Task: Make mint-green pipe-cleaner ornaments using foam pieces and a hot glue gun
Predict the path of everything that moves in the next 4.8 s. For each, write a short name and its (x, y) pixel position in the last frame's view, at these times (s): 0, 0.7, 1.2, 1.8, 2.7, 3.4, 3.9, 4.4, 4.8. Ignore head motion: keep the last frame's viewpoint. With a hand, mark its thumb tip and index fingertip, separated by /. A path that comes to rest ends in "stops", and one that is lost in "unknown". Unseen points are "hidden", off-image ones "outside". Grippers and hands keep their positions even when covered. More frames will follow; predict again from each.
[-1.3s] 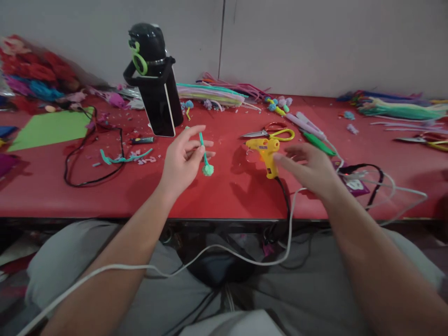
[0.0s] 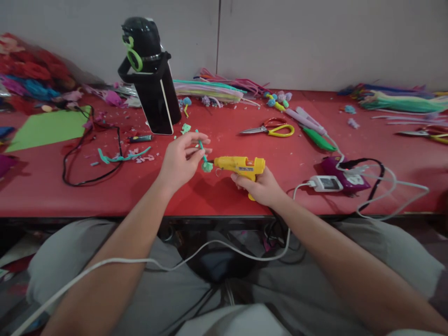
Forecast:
mint-green pipe-cleaner ornament: (206, 162) (203, 157) (169, 150) (166, 154) (196, 166) (211, 185) (216, 186) (222, 172) (220, 171)
yellow hot glue gun: (244, 168) (245, 167) (263, 143) stops
small mint-green foam piece: hidden hidden hidden hidden (205, 151) (226, 161) (228, 161) (228, 163) (224, 168)
left hand: (203, 151)/(208, 142) (200, 147)/(202, 136) (173, 136)/(170, 126) (165, 146)/(166, 132) (201, 154)/(204, 146) (232, 163)/(226, 167) (227, 162)/(227, 167) (225, 155)/(223, 151) (222, 153)/(221, 148)
right hand: (231, 176)/(234, 177) (231, 176)/(229, 175) (254, 144)/(265, 135) (179, 142)/(181, 140) (208, 152)/(205, 152) (227, 164)/(226, 162) (231, 162)/(230, 168) (233, 164)/(233, 169) (228, 169)/(227, 175)

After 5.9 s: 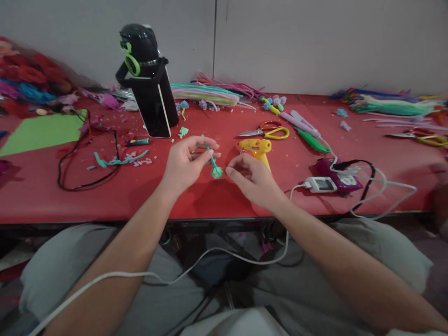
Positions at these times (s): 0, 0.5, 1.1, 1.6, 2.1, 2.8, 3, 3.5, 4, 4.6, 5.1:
mint-green pipe-cleaner ornament: (216, 169) (217, 169) (217, 170) (218, 171) (219, 171) (218, 170) (217, 170) (218, 169) (220, 171) (211, 165) (204, 163)
left hand: (216, 151)/(216, 148) (218, 151)/(218, 146) (216, 152)/(217, 148) (217, 153)/(218, 149) (218, 155)/(219, 150) (218, 154)/(218, 150) (217, 153)/(217, 149) (219, 152)/(218, 147) (224, 155)/(224, 150) (211, 153)/(209, 141) (200, 151)/(201, 131)
right hand: (227, 169)/(230, 172) (219, 173)/(233, 176) (227, 174)/(222, 175) (227, 173)/(222, 179) (227, 171)/(224, 176) (227, 176)/(223, 182) (226, 175)/(223, 181) (219, 169)/(236, 171) (220, 174)/(237, 174) (253, 166)/(269, 182) (239, 158)/(243, 162)

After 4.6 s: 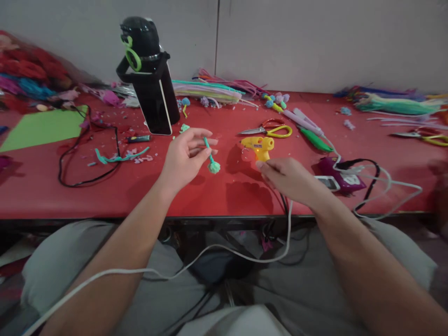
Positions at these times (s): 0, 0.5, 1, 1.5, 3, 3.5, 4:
mint-green pipe-cleaner ornament: (213, 162) (205, 160) (203, 160) (203, 160) (174, 147) (172, 151) (174, 152)
yellow hot glue gun: (260, 147) (256, 146) (241, 165) (240, 166) (260, 140) stops
left hand: (213, 150)/(211, 138) (202, 148)/(203, 128) (199, 147)/(200, 126) (200, 147)/(201, 126) (172, 130)/(161, 109) (168, 136)/(164, 114) (168, 136)/(175, 120)
right hand: (255, 164)/(271, 181) (241, 156)/(244, 160) (229, 174)/(230, 176) (229, 176)/(230, 176) (249, 144)/(262, 142) (192, 139)/(191, 142) (189, 130)/(189, 133)

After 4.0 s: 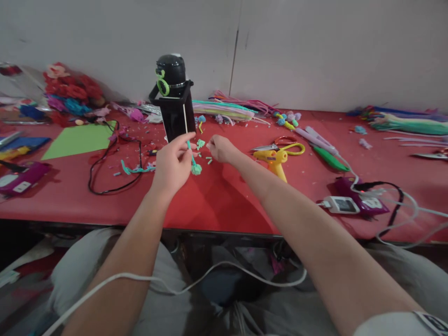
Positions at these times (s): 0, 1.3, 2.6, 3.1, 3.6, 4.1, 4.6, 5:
mint-green pipe-cleaner ornament: (195, 165) (234, 191) (232, 182) (230, 182) (229, 182) (231, 179) stops
small mint-green foam piece: hidden (241, 171) (236, 181) (234, 183) (233, 184) hidden hidden hidden
left hand: (191, 151)/(198, 138) (241, 172)/(242, 177) (235, 170)/(237, 162) (232, 170)/(234, 163) (231, 170)/(232, 163) (231, 167)/(233, 160) stops
right hand: (206, 144)/(206, 147) (243, 169)/(241, 174) (240, 182)/(237, 185) (239, 185)/(234, 189) (237, 186)/(234, 191) (235, 178)/(248, 183) stops

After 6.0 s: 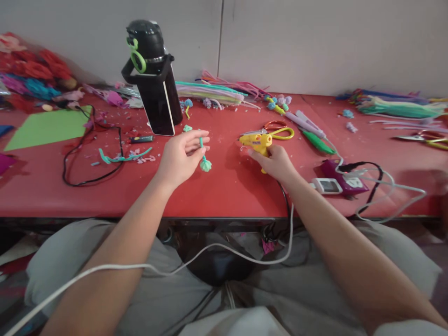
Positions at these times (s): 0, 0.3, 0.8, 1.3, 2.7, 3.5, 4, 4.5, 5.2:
mint-green pipe-cleaner ornament: (204, 161) (200, 160) (201, 160) (201, 159) (179, 157) (206, 171) (208, 176) stops
yellow hot glue gun: (259, 143) (239, 160) (238, 162) (237, 163) (260, 144) stops
left hand: (206, 149)/(210, 135) (202, 147)/(202, 133) (203, 148)/(202, 131) (201, 147)/(200, 131) (179, 144)/(178, 130) (209, 150)/(208, 150) (217, 146)/(214, 151) (217, 150)/(214, 155) (217, 150)/(214, 156)
right hand: (248, 152)/(259, 160) (230, 169)/(235, 176) (228, 171)/(234, 179) (228, 173)/(231, 178) (183, 136)/(187, 142) (201, 143)/(213, 142) (212, 153)/(207, 153) (216, 151)/(212, 156) (213, 154)/(210, 158)

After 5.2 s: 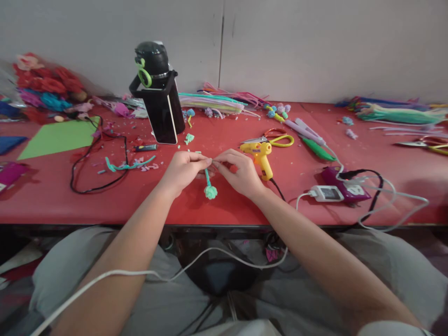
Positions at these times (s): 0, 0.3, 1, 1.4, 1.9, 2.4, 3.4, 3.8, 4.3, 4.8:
mint-green pipe-cleaner ornament: (210, 188) (208, 186) (206, 187) (212, 186) (209, 175) (206, 174) (205, 175) (203, 172) (208, 167) (209, 168)
small mint-green foam piece: (212, 161) (213, 161) (214, 160) (217, 159) (213, 165) (211, 172) (209, 173) (208, 173) hidden hidden
left hand: (218, 158)/(216, 164) (215, 157)/(214, 162) (215, 161)/(214, 167) (215, 160)/(215, 165) (206, 154)/(208, 153) (204, 155)/(205, 152) (204, 155)/(204, 153) (201, 153)/(201, 150) (205, 148)/(206, 145) (207, 152)/(210, 148)
right hand: (214, 163)/(212, 167) (218, 161)/(217, 167) (216, 162)/(217, 167) (221, 161)/(221, 168) (215, 167)/(217, 171) (213, 172)/(211, 176) (216, 174)/(207, 178) (214, 174)/(208, 179) (209, 166)/(226, 169) (208, 169)/(228, 169)

